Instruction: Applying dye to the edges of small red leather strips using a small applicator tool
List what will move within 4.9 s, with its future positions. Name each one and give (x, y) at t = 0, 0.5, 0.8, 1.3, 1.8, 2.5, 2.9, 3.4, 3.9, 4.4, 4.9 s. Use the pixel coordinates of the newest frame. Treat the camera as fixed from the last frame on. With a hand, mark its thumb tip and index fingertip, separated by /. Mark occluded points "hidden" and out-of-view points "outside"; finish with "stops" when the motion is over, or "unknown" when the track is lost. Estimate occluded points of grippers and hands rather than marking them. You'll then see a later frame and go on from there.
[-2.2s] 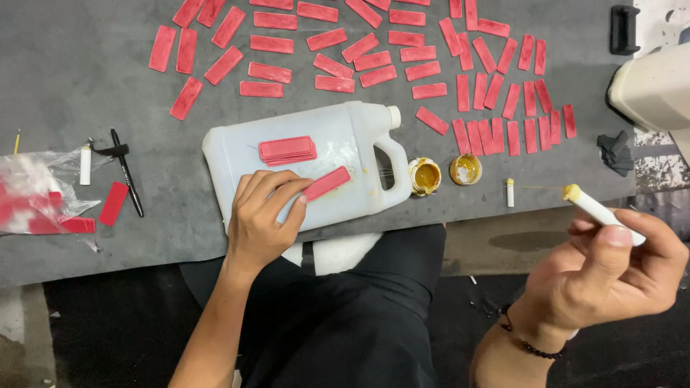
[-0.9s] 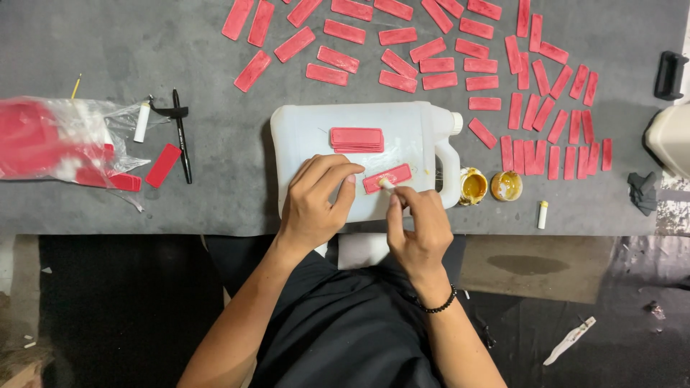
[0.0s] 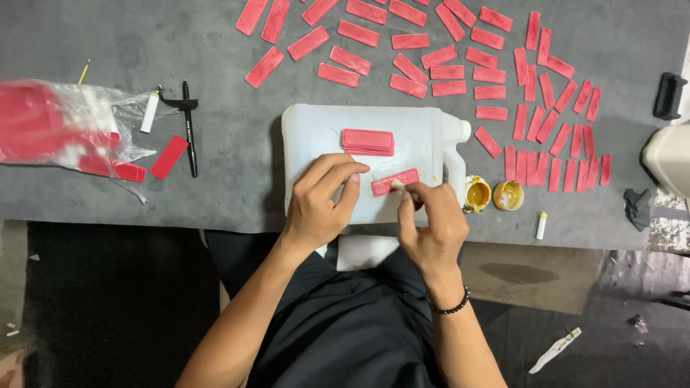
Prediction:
white applicator stick with yellow tip: (404, 190) (390, 196) (394, 195) (398, 196) (386, 190) (423, 175) (425, 187) (425, 186) (423, 187) (393, 199) (406, 184)
right hand: (409, 190)/(406, 186) (395, 195)/(391, 193) (398, 194)/(394, 191) (404, 197)/(399, 193) (391, 193)/(386, 187) (432, 174)/(428, 172) (431, 187)/(426, 187) (428, 189)/(422, 187) (431, 191)/(426, 189) (395, 204)/(390, 201) (412, 186)/(408, 183)

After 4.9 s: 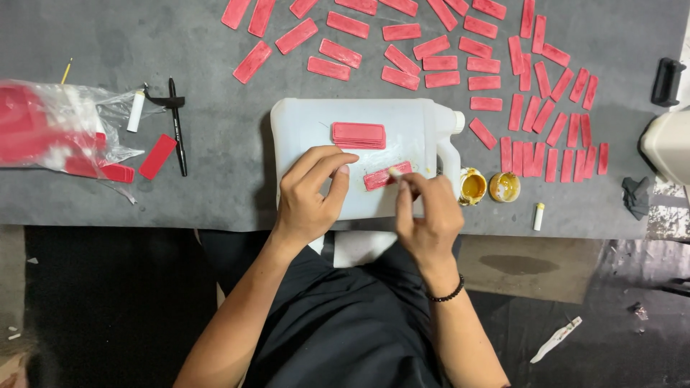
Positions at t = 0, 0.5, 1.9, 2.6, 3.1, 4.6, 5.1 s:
white applicator stick with yellow tip: (400, 178) (418, 171) (460, 184) (479, 208) (502, 213) (556, 269) (559, 268)
red leather strip: (387, 176) (387, 176) (387, 176) (404, 182) (427, 188) (608, 196) (601, 193)
left hand: (340, 161)/(358, 157) (341, 162)/(358, 158) (363, 179)/(369, 173) (378, 187)/(382, 185) (399, 191)/(409, 192) (606, 171)/(602, 183) (594, 160)/(595, 174)
right hand: (406, 180)/(402, 177) (426, 172)/(421, 171) (473, 187)/(470, 184) (486, 210)/(488, 205) (512, 215)/(509, 210) (561, 274)/(558, 270) (564, 273)/(560, 269)

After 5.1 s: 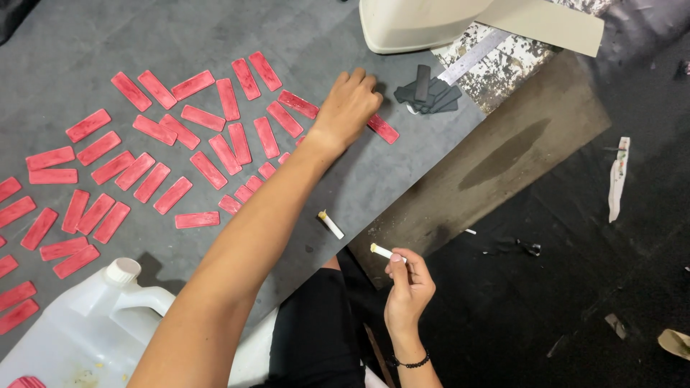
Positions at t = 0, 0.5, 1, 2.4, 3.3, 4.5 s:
white applicator stick with yellow tip: (388, 254) (391, 262) (391, 260) (218, 348) (197, 301) outside
red leather strip: (22, 384) (22, 384) (22, 384) outside outside outside
left hand: (351, 103)/(363, 115) (357, 101)/(375, 103) (340, 101)/(345, 109) outside outside outside
right hand: (395, 256)/(392, 252) (398, 264)/(395, 258) (399, 263)/(396, 258) (224, 350)/(228, 339) (195, 298)/(190, 295) outside

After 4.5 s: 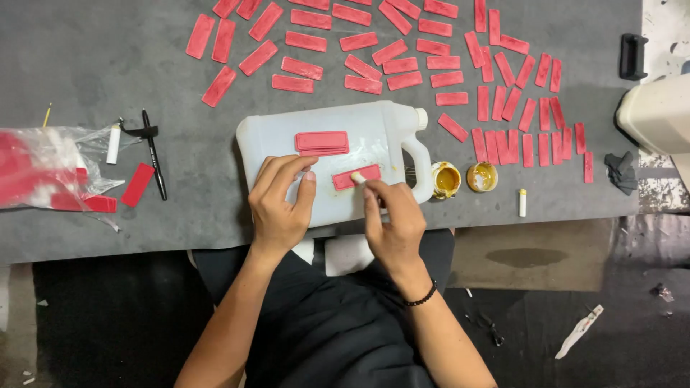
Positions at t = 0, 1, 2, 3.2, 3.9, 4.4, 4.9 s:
white applicator stick with yellow tip: (364, 184) (337, 183) (354, 184) (380, 172) (360, 188) (384, 168) (470, 186)
right hand: (367, 188)/(366, 183) (341, 185)/(336, 183) (360, 185)/(355, 184) (387, 174)/(381, 172) (365, 193)/(358, 194) (392, 171)/(387, 169) (478, 187)/(476, 186)

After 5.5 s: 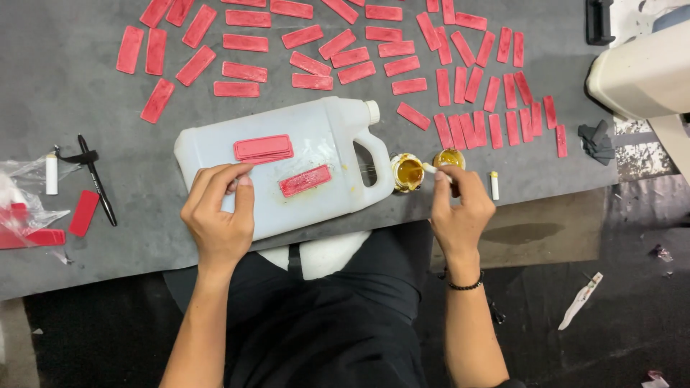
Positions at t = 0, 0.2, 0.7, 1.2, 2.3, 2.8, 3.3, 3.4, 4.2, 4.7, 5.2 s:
white applicator stick with yellow tip: (437, 172) (431, 187) (453, 187) (358, 183) (323, 171) (331, 180) (318, 186) (326, 182) (307, 182) (288, 187) (287, 188)
right hand: (443, 171)/(440, 168) (435, 186)/(433, 182) (471, 187)/(464, 183) (362, 187)/(367, 175) (328, 173)/(326, 171) (338, 181)/(333, 182) (324, 188)/(319, 188) (331, 188)/(326, 188) (314, 189)/(309, 187) (297, 189)/(289, 187) (295, 189)/(289, 188)

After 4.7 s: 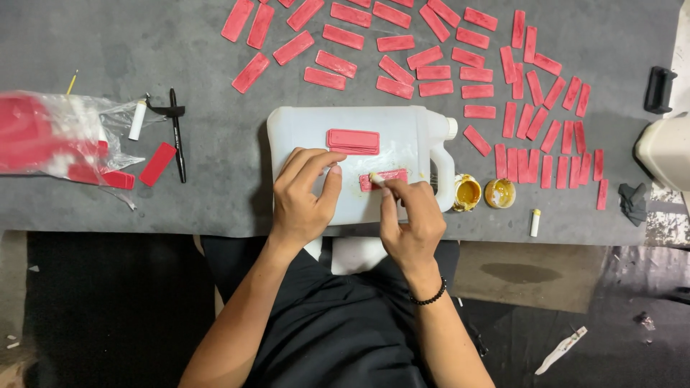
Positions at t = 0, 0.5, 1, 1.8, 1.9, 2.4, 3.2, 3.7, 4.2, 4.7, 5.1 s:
white applicator stick with yellow tip: (382, 183) (380, 184) (378, 197) (461, 217) (462, 222) (474, 230) (518, 260) (545, 280) (550, 273) (556, 282) (553, 273)
red leather strip: (384, 180) (384, 180) (384, 180) (385, 182) (385, 181) (394, 187) (562, 215) (590, 198) (583, 196) (621, 201) (633, 204)
left hand: (335, 163)/(346, 156) (334, 164)/(345, 157) (338, 164)/(348, 158) (365, 186)/(368, 181) (365, 185)/(368, 182) (377, 197)/(387, 198) (568, 206)/(572, 206) (598, 179)/(597, 187) (585, 168)/(586, 179) (622, 166)/(628, 180) (581, 221)/(553, 230)
right hand: (389, 187)/(384, 184) (388, 186)/(382, 184) (387, 203)/(380, 200) (468, 220)/(468, 215) (467, 224)/(469, 220) (479, 234)/(482, 229) (523, 264)/(522, 258) (549, 288)/(549, 283) (553, 280)/(553, 274) (559, 290)/(559, 285) (559, 280)/(558, 274)

